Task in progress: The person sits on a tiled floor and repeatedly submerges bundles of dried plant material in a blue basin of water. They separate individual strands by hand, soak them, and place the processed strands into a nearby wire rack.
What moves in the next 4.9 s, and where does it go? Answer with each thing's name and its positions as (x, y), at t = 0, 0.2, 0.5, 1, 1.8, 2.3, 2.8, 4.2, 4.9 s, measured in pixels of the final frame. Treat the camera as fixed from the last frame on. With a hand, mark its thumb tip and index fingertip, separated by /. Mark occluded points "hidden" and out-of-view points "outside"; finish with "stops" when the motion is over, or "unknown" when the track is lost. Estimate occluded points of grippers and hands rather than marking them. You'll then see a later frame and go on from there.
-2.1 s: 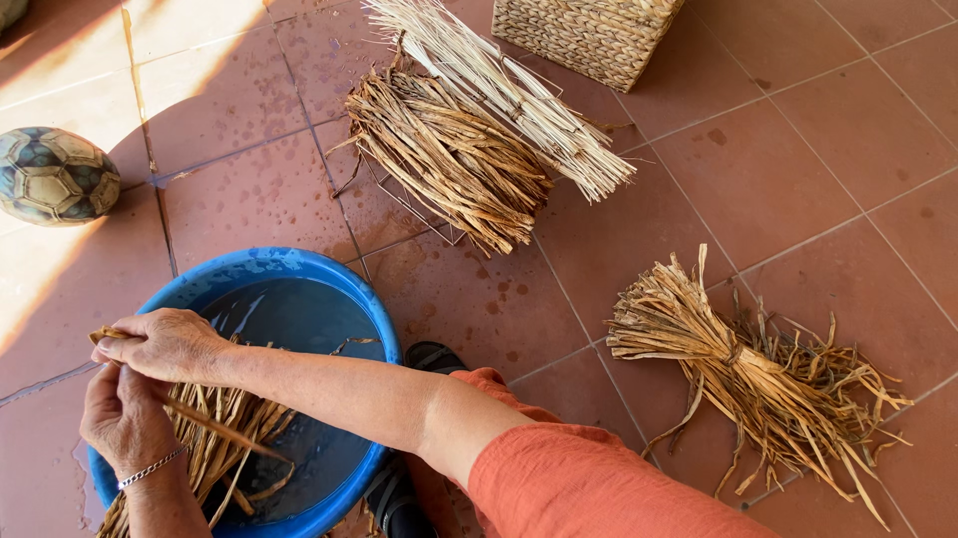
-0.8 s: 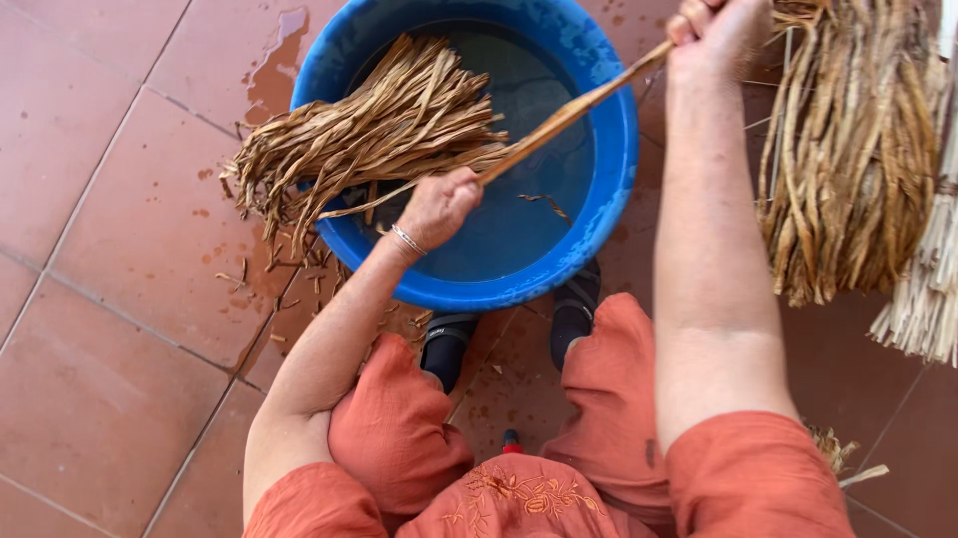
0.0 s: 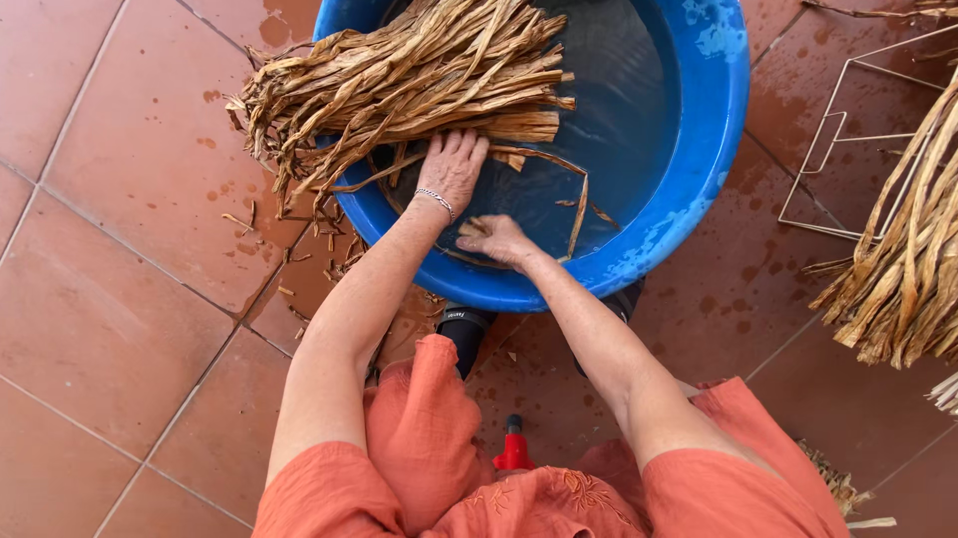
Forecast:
small bunch of tan plant strands: (516, 260) (526, 247) (509, 255) (547, 250) (575, 189) (645, 180) (526, 253) (566, 212) (689, 169)
left hand: (472, 163)/(488, 132) (468, 161)/(480, 147) (482, 186)/(491, 174) (530, 160)/(525, 163) (554, 199)/(545, 201) (500, 230)/(496, 226) (457, 162)/(460, 152) (598, 189)/(586, 198) (481, 229)/(480, 210)
right hand: (457, 227)/(470, 209) (533, 156)/(543, 156) (525, 232)/(523, 219) (556, 155)/(541, 156) (690, 87)/(670, 91) (837, 69)/(802, 75) (563, 149)/(558, 163) (669, 145)/(647, 154) (864, 71)/(824, 77)

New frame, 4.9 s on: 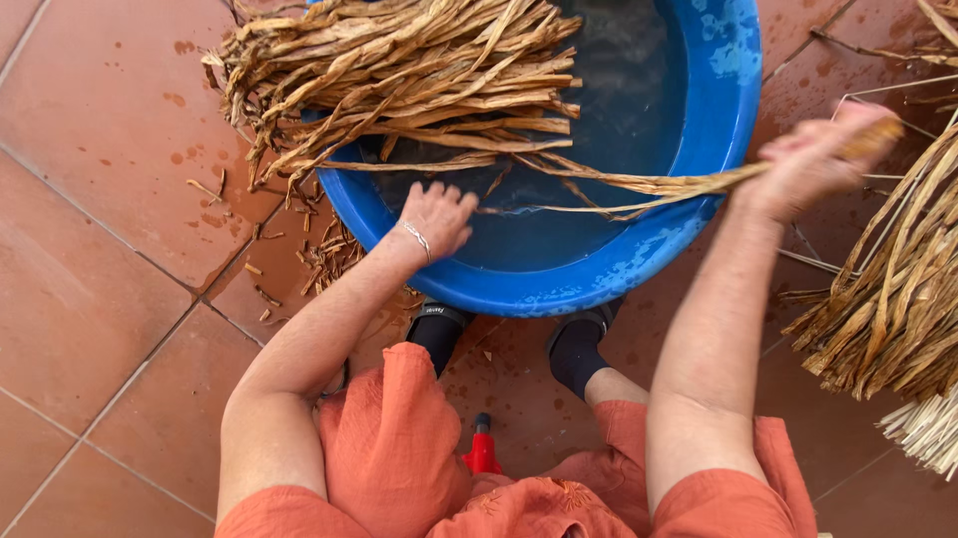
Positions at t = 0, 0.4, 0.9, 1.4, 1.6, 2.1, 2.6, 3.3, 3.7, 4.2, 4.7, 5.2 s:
small bunch of tan plant strands: (681, 187) (570, 238) (540, 218) (596, 208) (634, 196) (523, 233) (553, 238) (530, 206) (561, 171) (618, 154) (600, 194) (539, 219)
left hand: (467, 224)/(468, 203) (459, 175)/(458, 169) (547, 162)/(548, 166) (538, 222)/(538, 219) (504, 230)/(498, 227) (496, 206)/(520, 184) (520, 179)/(520, 167) (572, 143)/(564, 155) (567, 173)/(565, 179) (561, 191)/(555, 189) (448, 205)/(445, 194) (461, 214)/(474, 196)
right hand: (861, 112)/(822, 112) (500, 206)/(511, 196) (558, 152)/(542, 147) (717, 137)/(698, 138) (777, 126)/(752, 126) (556, 135)/(563, 148) (568, 143)/(579, 149) (582, 119)/(564, 126) (661, 93)/(644, 99) (784, 69)/(759, 77) (677, 85)/(674, 92) (562, 123)/(572, 134)

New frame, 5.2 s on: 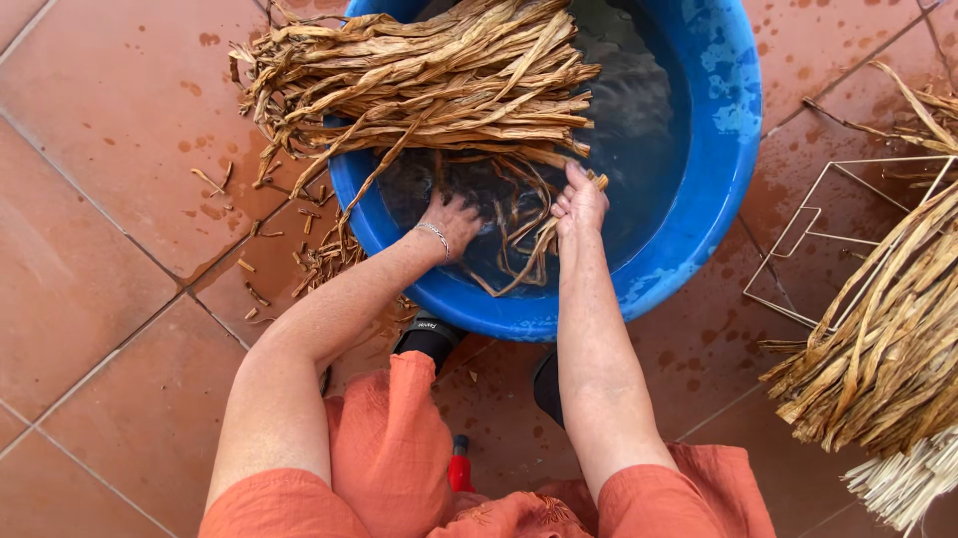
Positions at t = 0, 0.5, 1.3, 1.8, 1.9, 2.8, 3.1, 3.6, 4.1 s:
small bunch of tan plant strands: (536, 251) (570, 257) (541, 236) (623, 218) (639, 222) (520, 277) (536, 286) (552, 266) (570, 285)
left hand: (460, 238)/(475, 222) (570, 189)/(569, 162) (574, 203)/(568, 207) (515, 248)/(509, 247) (500, 248)/(493, 247) (492, 172)/(499, 153) (512, 187)/(511, 183) (529, 202)/(524, 190) (521, 190)/(534, 175)
right hand: (568, 164)/(576, 175) (598, 173)/(601, 170) (629, 164)/(617, 166) (770, 166)/(763, 168) (797, 168)/(787, 171) (513, 230)/(516, 217) (551, 207)/(543, 202) (647, 203)/(632, 205) (598, 181)/(598, 181)

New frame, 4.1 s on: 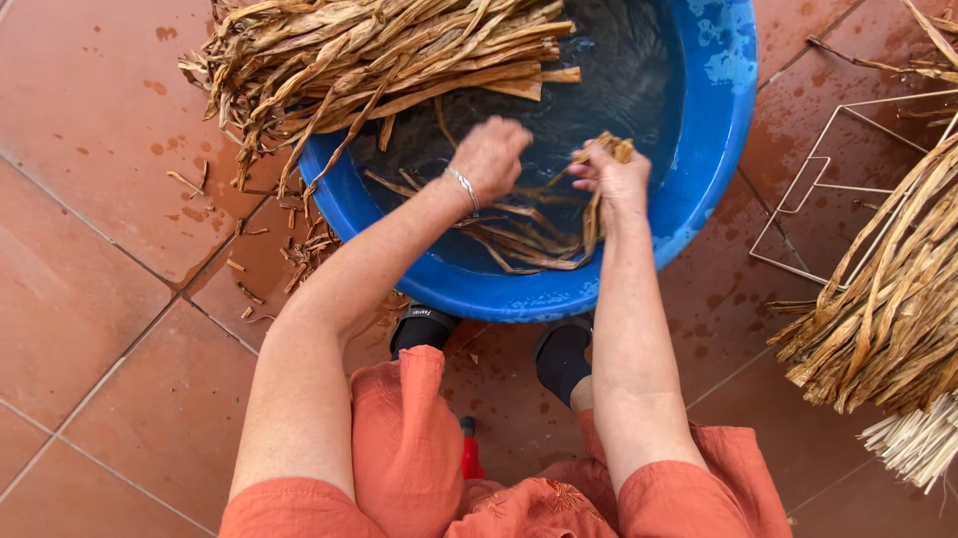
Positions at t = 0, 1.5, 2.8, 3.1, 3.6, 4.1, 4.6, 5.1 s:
small bunch of tan plant strands: (569, 254) (595, 193) (542, 247) (585, 240) (615, 251) (553, 237) (542, 209) (572, 186)
left hand: (511, 159)/(524, 142) (485, 223)/(478, 224) (469, 144)/(481, 120) (459, 110)/(467, 79) (611, 161)/(613, 153) (600, 160)/(598, 184) (591, 167)/(587, 182) (592, 190)/(589, 207)
right hand: (591, 142)/(591, 143) (768, 110)/(751, 116) (592, 138)/(599, 148) (689, 154)/(696, 162) (652, 157)/(657, 156) (620, 141)/(601, 139) (653, 110)/(639, 113) (729, 87)/(710, 94)

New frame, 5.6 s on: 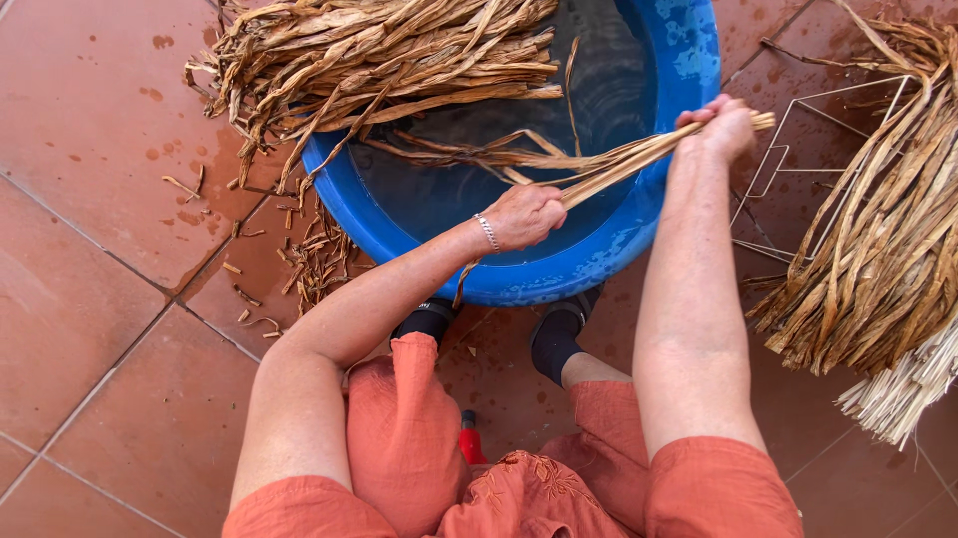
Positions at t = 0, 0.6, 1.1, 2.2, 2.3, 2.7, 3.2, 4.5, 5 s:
small bunch of tan plant strands: (591, 176) (633, 163) (532, 228) (517, 220) (516, 220) (507, 215) (564, 178) (577, 219) (528, 215)
left hand: (552, 208)/(547, 228) (441, 211)/(444, 205) (445, 185)/(448, 169) (533, 155)/(531, 169) (535, 159)/(532, 172) (536, 169)/(530, 184) (534, 200)/(531, 209) (450, 78)/(452, 64) (477, 165)/(477, 158)
right hand: (737, 102)/(738, 104) (772, 71)/(756, 76) (483, 201)/(479, 181) (540, 148)/(528, 145) (540, 144)/(528, 144) (563, 132)/(552, 138) (663, 111)/(655, 116) (495, 198)/(492, 185) (538, 139)/(532, 141)

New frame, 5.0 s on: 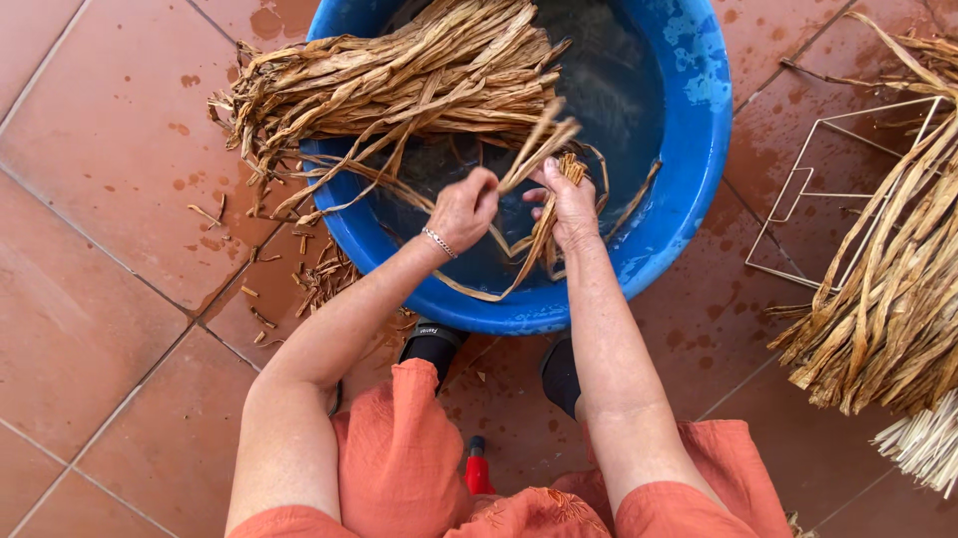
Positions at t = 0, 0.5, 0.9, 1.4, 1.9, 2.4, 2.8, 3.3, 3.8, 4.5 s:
small bunch of tan plant strands: (542, 239) (541, 252) (537, 249) (522, 250) (554, 206) (665, 187) (619, 209) (544, 255) (532, 246) (531, 231)
left hand: (490, 190)/(490, 182) (479, 216)/(474, 206) (529, 192)/(523, 190) (540, 193)/(543, 196) (537, 218)/(533, 218) (496, 250)/(489, 249) (460, 237)/(465, 226) (492, 216)/(497, 215) (515, 201)/(510, 192) (531, 208)/(528, 214)
right hand: (552, 163)/(546, 165) (549, 181)/(551, 180) (534, 184)/(535, 181) (563, 164)/(557, 166) (643, 127)/(629, 138) (799, 122)/(798, 131) (678, 109)/(675, 116) (552, 178)/(553, 184) (524, 185)/(522, 175) (578, 160)/(572, 164)

